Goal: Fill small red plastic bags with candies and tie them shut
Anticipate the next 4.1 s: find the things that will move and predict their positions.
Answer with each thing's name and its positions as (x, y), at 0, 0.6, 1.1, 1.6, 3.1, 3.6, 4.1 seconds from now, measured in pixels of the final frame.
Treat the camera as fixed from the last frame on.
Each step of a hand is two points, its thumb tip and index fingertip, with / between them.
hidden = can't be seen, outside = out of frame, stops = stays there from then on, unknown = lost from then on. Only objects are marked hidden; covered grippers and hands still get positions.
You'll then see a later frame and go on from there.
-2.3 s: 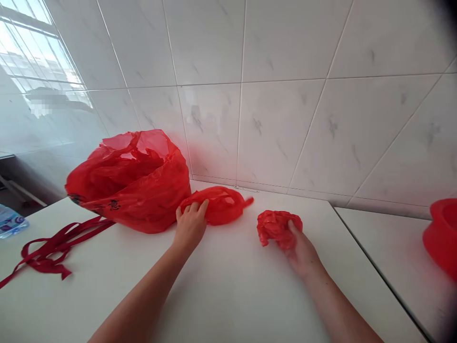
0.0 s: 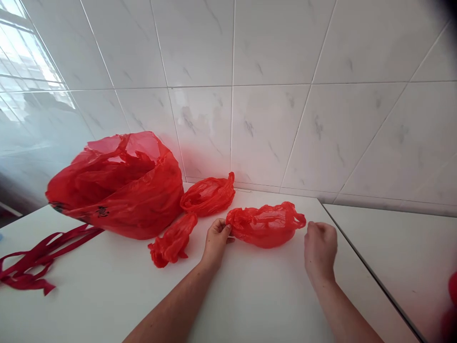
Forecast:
small red plastic bag: (266, 225) (257, 238) (268, 249) (270, 249) (263, 242) (264, 243) (268, 246)
left hand: (232, 224)/(231, 226) (222, 223)/(220, 216) (245, 242)/(241, 248) (234, 244)/(236, 220) (243, 234)/(231, 216) stops
right hand: (305, 223)/(305, 229) (270, 251)/(267, 223) (264, 258)/(276, 234) (284, 257)/(297, 241) unknown

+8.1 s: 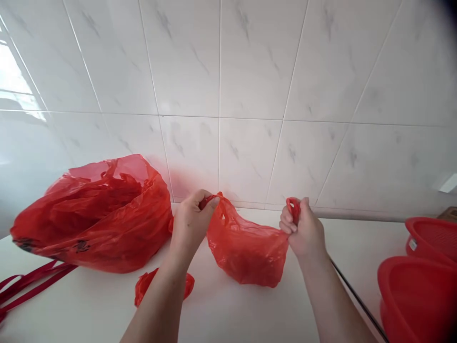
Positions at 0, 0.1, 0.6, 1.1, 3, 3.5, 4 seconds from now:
small red plastic bag: (248, 250) (245, 249) (256, 262) (252, 263) outside hidden hidden
small red plastic bag: (146, 286) (146, 286) (146, 286) (146, 286) (146, 286) (146, 286) (186, 293)
left hand: (216, 198)/(215, 205) (224, 196)/(220, 205) (256, 240)/(258, 226) (244, 228)/(241, 233) unknown
right hand: (303, 195)/(289, 202) (299, 198)/(277, 199) (258, 213)/(260, 232) (256, 232)/(250, 225) unknown

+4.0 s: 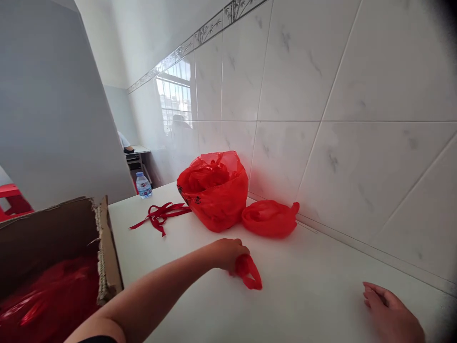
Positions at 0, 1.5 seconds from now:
small red plastic bag: (247, 271) (305, 273)
left hand: (240, 277)/(251, 258) (272, 237)/(270, 233)
right hand: (364, 290)/(364, 287) (359, 304)/(360, 292)

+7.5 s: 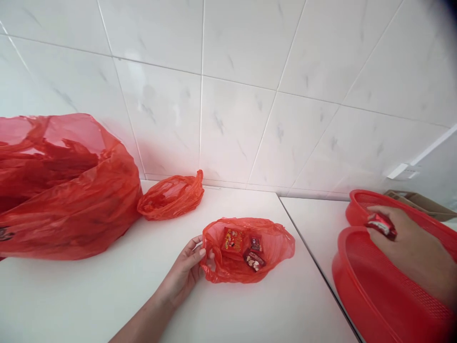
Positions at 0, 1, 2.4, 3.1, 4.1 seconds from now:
small red plastic bag: (246, 251) (238, 252) (236, 237) (237, 235) (233, 242)
red and white wrapped candy: (382, 226) (244, 235) hidden hidden hidden
left hand: (207, 249)/(209, 240) (208, 256)/(208, 241) (237, 192)/(234, 181) (226, 194)/(223, 200) (180, 246)/(180, 254)
right hand: (367, 225)/(363, 213) (273, 261)/(262, 233) (234, 187)/(238, 206) (237, 200)/(233, 199) (264, 216)/(263, 214)

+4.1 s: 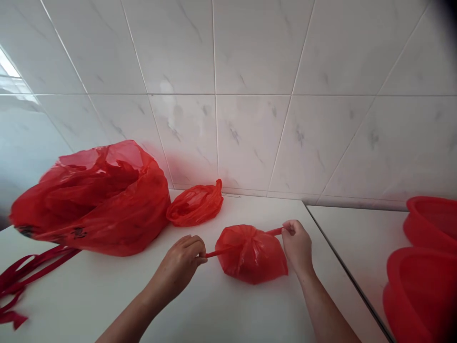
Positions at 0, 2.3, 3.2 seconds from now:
small red plastic bag: (196, 204) (198, 205) (211, 234)
left hand: (200, 253)/(199, 260) (192, 209)/(190, 206) (152, 205)/(161, 197)

